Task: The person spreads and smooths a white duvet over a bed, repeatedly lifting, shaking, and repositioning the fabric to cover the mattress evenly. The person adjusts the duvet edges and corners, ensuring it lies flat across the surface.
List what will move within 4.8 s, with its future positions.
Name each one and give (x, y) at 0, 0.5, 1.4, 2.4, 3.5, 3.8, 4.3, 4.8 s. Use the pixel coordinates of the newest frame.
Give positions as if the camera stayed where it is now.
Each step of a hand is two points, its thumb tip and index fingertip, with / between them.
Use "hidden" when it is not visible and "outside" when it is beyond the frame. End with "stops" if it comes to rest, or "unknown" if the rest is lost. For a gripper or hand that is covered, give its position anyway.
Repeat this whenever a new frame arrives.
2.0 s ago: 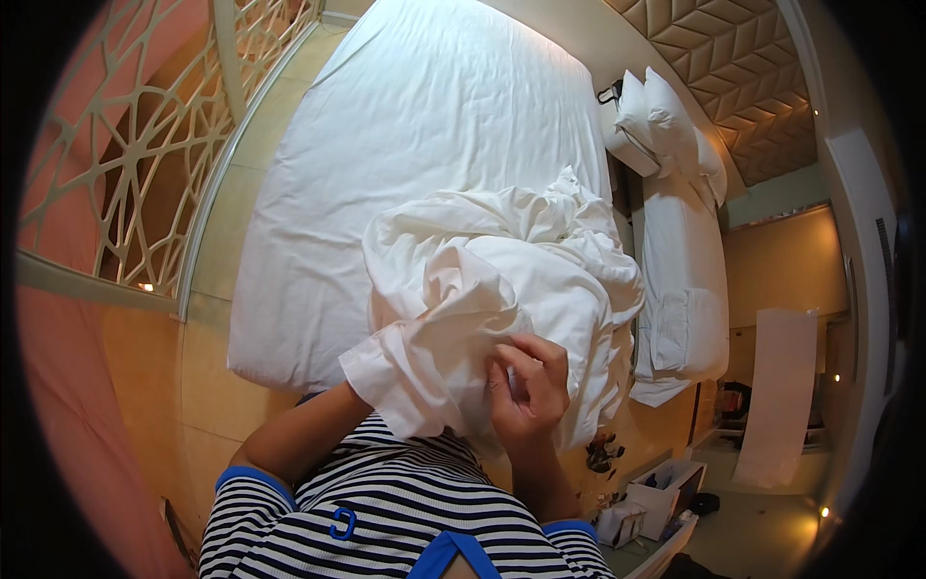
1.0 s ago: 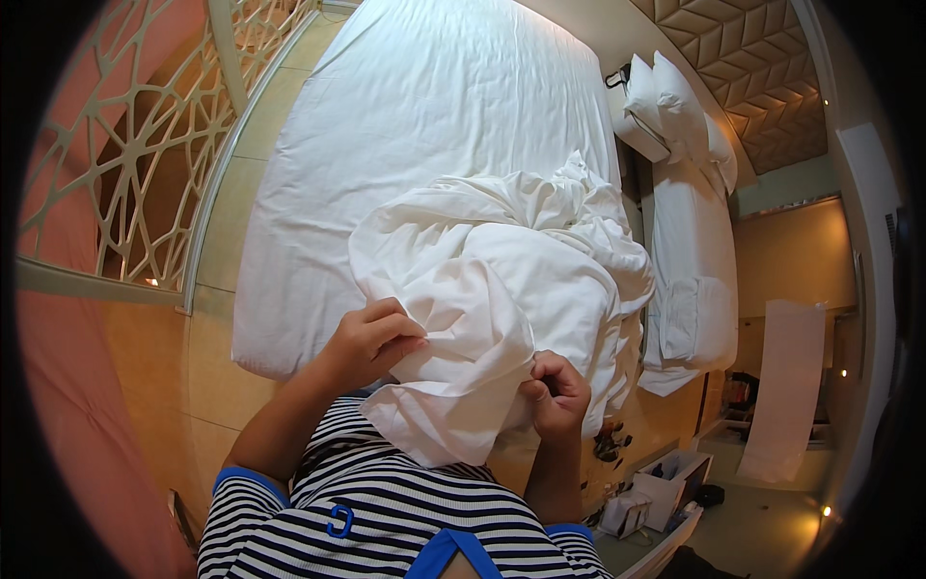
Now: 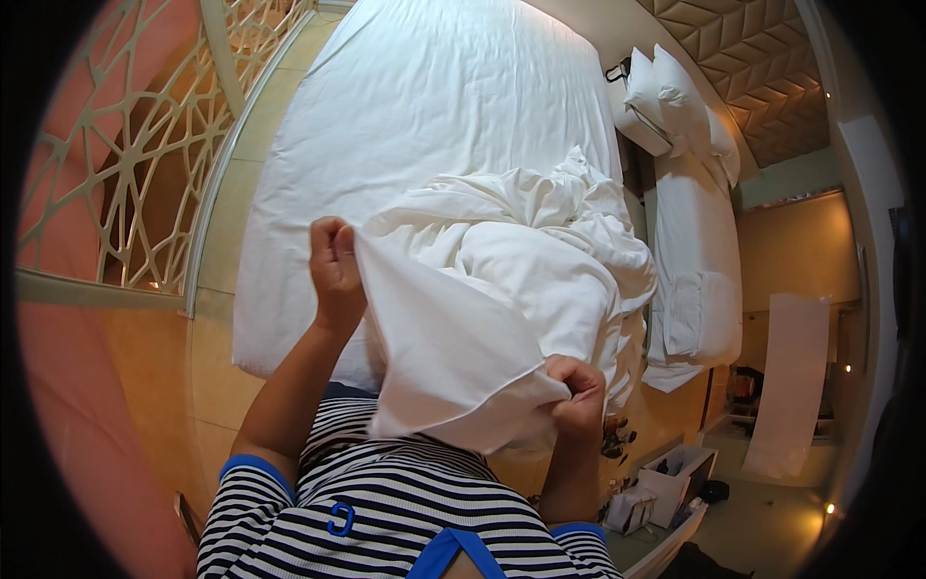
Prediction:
white duvet: (514, 289) (515, 286) (468, 327) (387, 339) (474, 303) (449, 280) (410, 263) (434, 316)
left hand: (353, 228)/(358, 232) (399, 369)/(412, 352) (301, 481)/(271, 442) (247, 429)/(258, 403) (283, 353)/(294, 347) (273, 368)/(293, 364) (243, 414)/(265, 419) (215, 390)/(244, 398)
right hand: (545, 403)/(548, 388) (515, 372)/(510, 344) (363, 408)/(348, 383) (318, 398)/(322, 383) (306, 404)/(311, 394) (290, 397)/(300, 394) (204, 369)/(203, 361) (285, 443)/(279, 429)

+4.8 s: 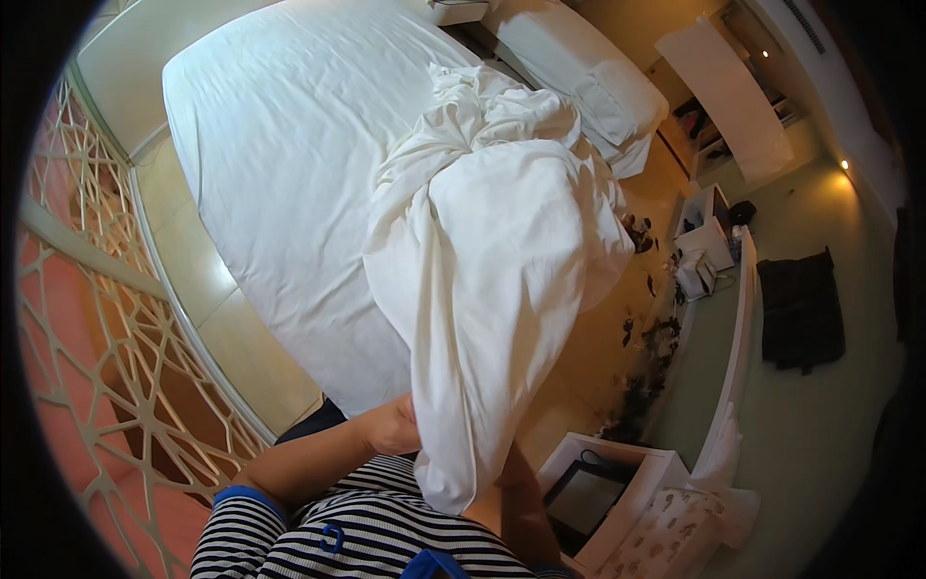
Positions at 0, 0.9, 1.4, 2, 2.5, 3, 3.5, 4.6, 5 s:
white duvet: (499, 239) (440, 208) (432, 224) (435, 222) (319, 134) (367, 180) (394, 200) (312, 97) (309, 138)
left hand: (440, 432)/(463, 408) (263, 307)/(301, 296) (267, 317)/(276, 337) (244, 333)/(269, 318) (113, 149)/(150, 127) (178, 155)/(204, 166) (220, 206)/(228, 210) (178, 37)/(209, 37) (191, 56)/(203, 58)
right hand: (493, 419)/(477, 419) (458, 465)/(473, 427) (327, 383)/(357, 365) (355, 376)/(340, 348) (348, 333)/(366, 305) (258, 263)/(266, 260) (265, 259)/(269, 260) (319, 347)/(347, 323) (212, 263)/(224, 258)

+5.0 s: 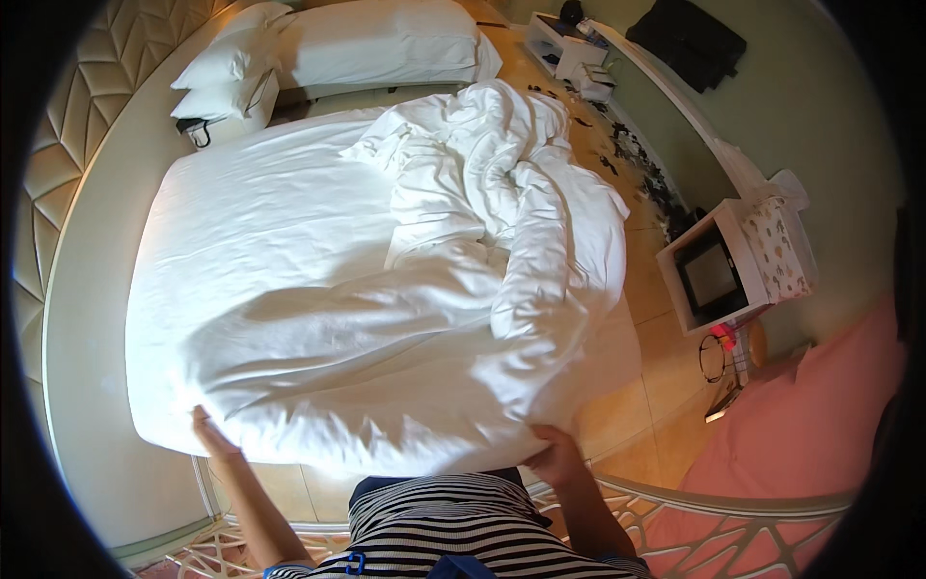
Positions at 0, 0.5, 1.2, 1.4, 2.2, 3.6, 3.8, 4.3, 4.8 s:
white duvet: (463, 297) (457, 289) (469, 298) (468, 293) (360, 331) (414, 272) (403, 267) (366, 248) (376, 266)
left hand: (201, 408)/(207, 391) (340, 451)/(358, 442) (296, 540)/(289, 495) (289, 505)/(287, 474) (185, 456)/(183, 433) (344, 329)/(332, 324) (366, 371)/(360, 357) (339, 395)/(334, 360) (364, 408)/(356, 377)
right hand: (541, 430)/(526, 422) (430, 441)/(428, 440) (526, 354)/(508, 345) (532, 363)/(521, 353) (492, 481)/(495, 465) (425, 343)/(430, 344) (397, 297)/(413, 297) (407, 310)/(406, 314) (382, 349)/(383, 333)

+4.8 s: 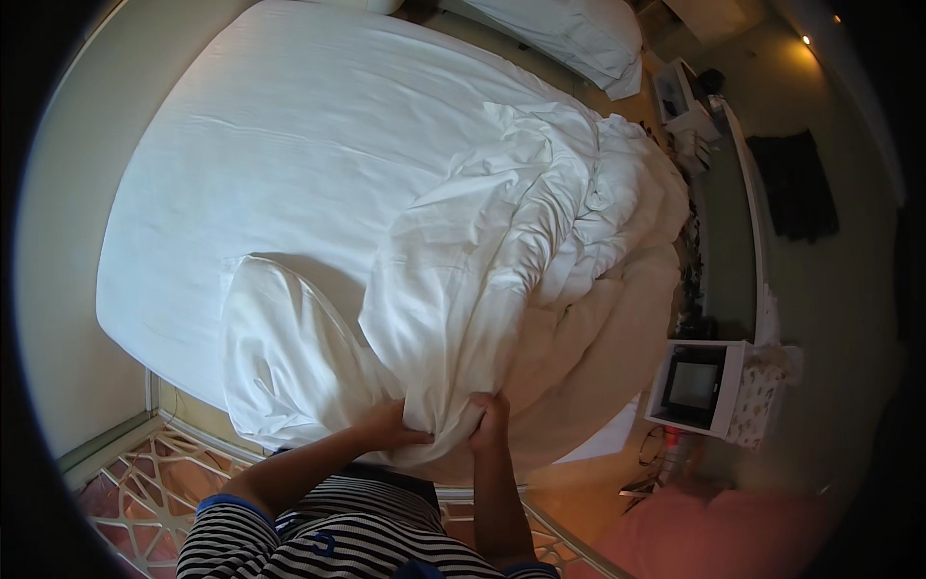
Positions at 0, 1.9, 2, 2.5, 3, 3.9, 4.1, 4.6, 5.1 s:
white duvet: (499, 297) (481, 318) (478, 320) (452, 313) (362, 327) (359, 328) (376, 329) (324, 337) (393, 334)
left hand: (428, 444)/(417, 395) (418, 430)/(420, 409) (387, 384)/(391, 361) (326, 332)/(341, 308) (207, 413)/(204, 400) (221, 402)/(203, 370) (241, 379)/(223, 342) (220, 422)/(223, 402) (256, 411)/(270, 400)
right hand: (476, 397)/(475, 372) (475, 378)/(487, 365) (469, 378)/(484, 366) (394, 400)/(396, 379) (367, 372)/(359, 342) (330, 386)/(324, 369) (322, 370)/(317, 345) (297, 310)/(297, 308) (327, 389)/(336, 389)

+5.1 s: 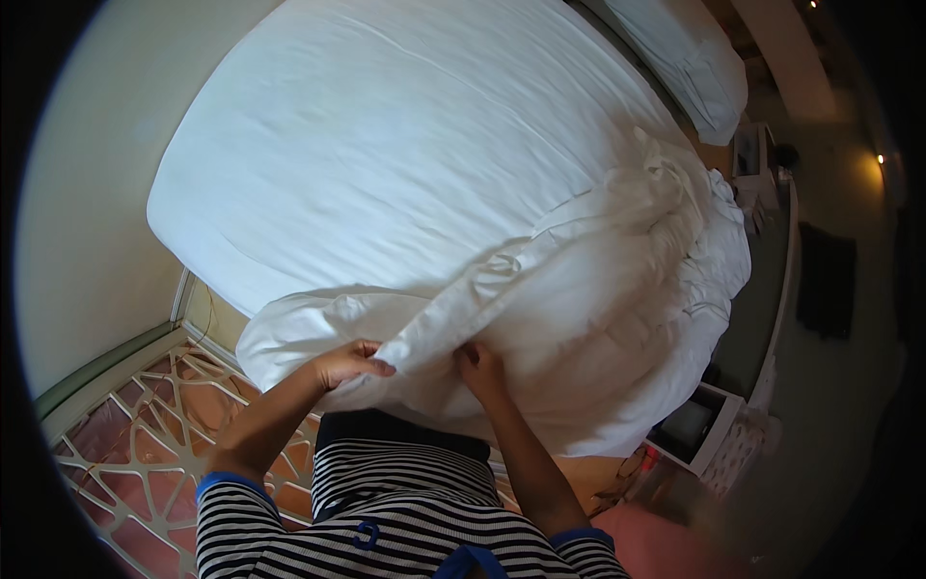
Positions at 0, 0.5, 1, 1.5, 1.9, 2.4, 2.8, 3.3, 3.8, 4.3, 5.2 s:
white duvet: (557, 318) (576, 322) (591, 344) (606, 357) (618, 351) (638, 365) (577, 324) (577, 313) (583, 322) (576, 308) (463, 266)
left hand: (391, 368)/(401, 356) (423, 360)/(436, 342) (409, 332)/(404, 338) (377, 295)/(380, 288) (475, 410)/(473, 387) (402, 492)/(429, 474) (392, 473)/(413, 458) (410, 479)/(426, 458) (427, 478)/(440, 450) (421, 476)/(430, 444) (272, 285)/(245, 243)
right hand: (456, 352)/(460, 352) (447, 374)/(443, 365) (505, 440)/(500, 417) (476, 443)/(473, 432) (468, 421)/(464, 413) (582, 387)/(590, 377) (510, 295)/(530, 311) (541, 307)/(539, 313) (535, 267)/(550, 268) (555, 283)/(556, 290) (457, 189)/(465, 187)

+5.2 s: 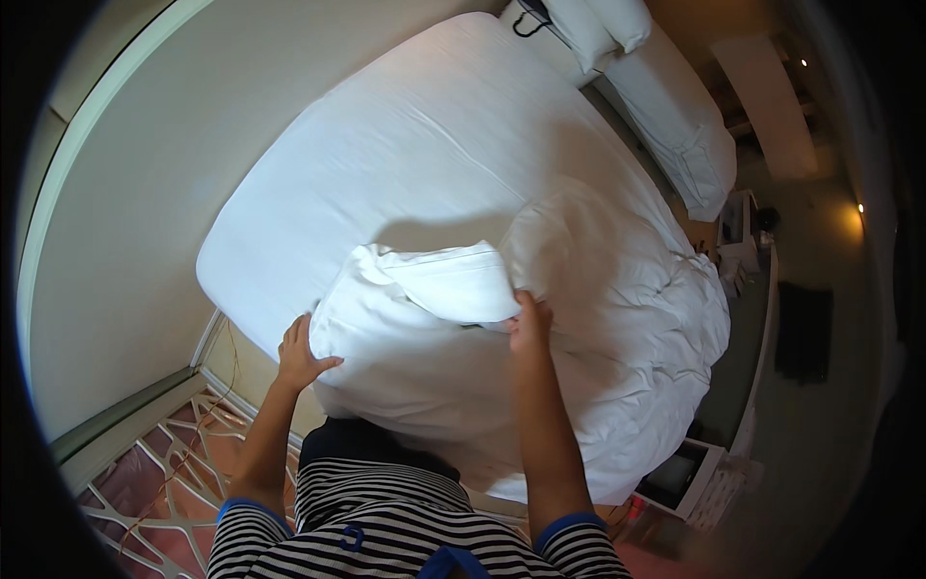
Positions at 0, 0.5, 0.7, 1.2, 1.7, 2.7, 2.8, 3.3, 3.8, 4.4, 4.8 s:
white duvet: (521, 355) (448, 315) (388, 261) (452, 269) (433, 266) (437, 283) (442, 283) (504, 305) (537, 341) (572, 364) (586, 404)
left hand: (338, 358)/(311, 315) (269, 390)/(242, 378) (182, 327)/(154, 311) (263, 255)/(252, 248) (260, 325)/(242, 318) (192, 290)/(190, 277) (186, 277)/(183, 264) (271, 374)/(283, 383) (316, 390)/(322, 384) (346, 415)/(355, 392) (322, 409)/(331, 388)
right hand: (519, 293)/(521, 290) (706, 208)/(676, 178) (671, 83)/(643, 65) (384, 273)/(379, 246) (346, 345)/(357, 306) (384, 398)/(385, 377) (390, 407)/(393, 386) (490, 477)/(489, 481) (489, 456)/(484, 448) (532, 455)/(521, 444) (581, 507)/(582, 496)

